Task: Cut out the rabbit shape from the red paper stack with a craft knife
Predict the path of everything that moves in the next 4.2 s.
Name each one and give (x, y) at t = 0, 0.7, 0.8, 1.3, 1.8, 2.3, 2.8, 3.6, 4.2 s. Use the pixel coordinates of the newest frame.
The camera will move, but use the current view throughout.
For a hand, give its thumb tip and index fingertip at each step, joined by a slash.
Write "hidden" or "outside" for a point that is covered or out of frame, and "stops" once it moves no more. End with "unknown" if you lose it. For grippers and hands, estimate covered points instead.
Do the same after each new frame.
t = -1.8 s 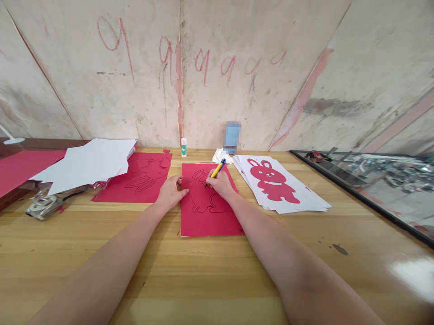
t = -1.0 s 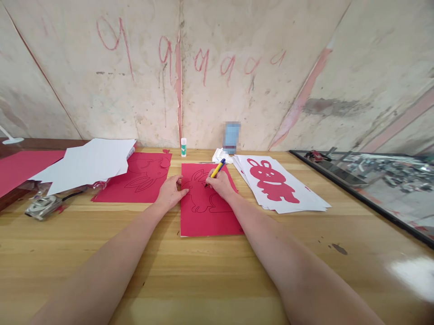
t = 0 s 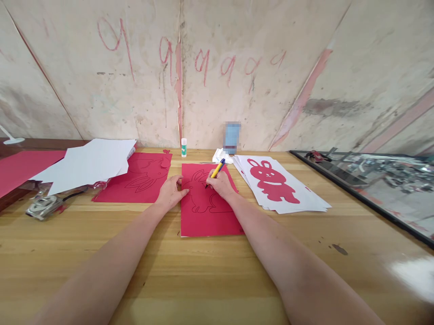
yellow and blue craft knife: (216, 171) (216, 170) (216, 170) (217, 170) (228, 168) stops
right hand: (208, 180)/(210, 181) (208, 180)/(210, 181) (208, 180)/(210, 181) (208, 180)/(210, 182) (216, 172)/(219, 173) (216, 172)/(219, 174) (215, 172)/(218, 174) stops

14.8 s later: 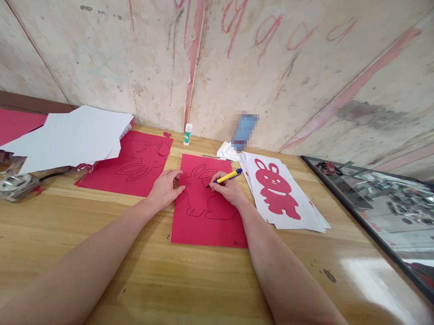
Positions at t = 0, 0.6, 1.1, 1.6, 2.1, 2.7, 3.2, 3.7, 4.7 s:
yellow and blue craft knife: (227, 177) (225, 178) (226, 177) (238, 172) stops
left hand: (183, 187)/(183, 175) (183, 186)/(184, 175) (183, 186)/(183, 175) (182, 186)/(183, 174) (181, 185)/(183, 173) (181, 184)/(186, 179) (182, 185)/(186, 179) (182, 185)/(186, 180) (188, 185)/(192, 180)
right hand: (210, 185)/(213, 184) (209, 185)/(213, 184) (209, 185)/(213, 184) (221, 174)/(224, 176) stops

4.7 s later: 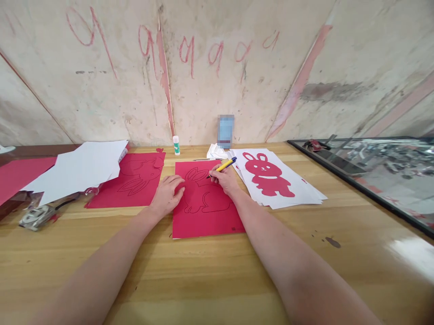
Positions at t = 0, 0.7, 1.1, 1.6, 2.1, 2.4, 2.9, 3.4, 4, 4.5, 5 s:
left hand: (182, 187)/(186, 182) (208, 199)/(210, 196) (213, 210)/(215, 201) (212, 211)/(211, 206) (211, 211)/(212, 206) stops

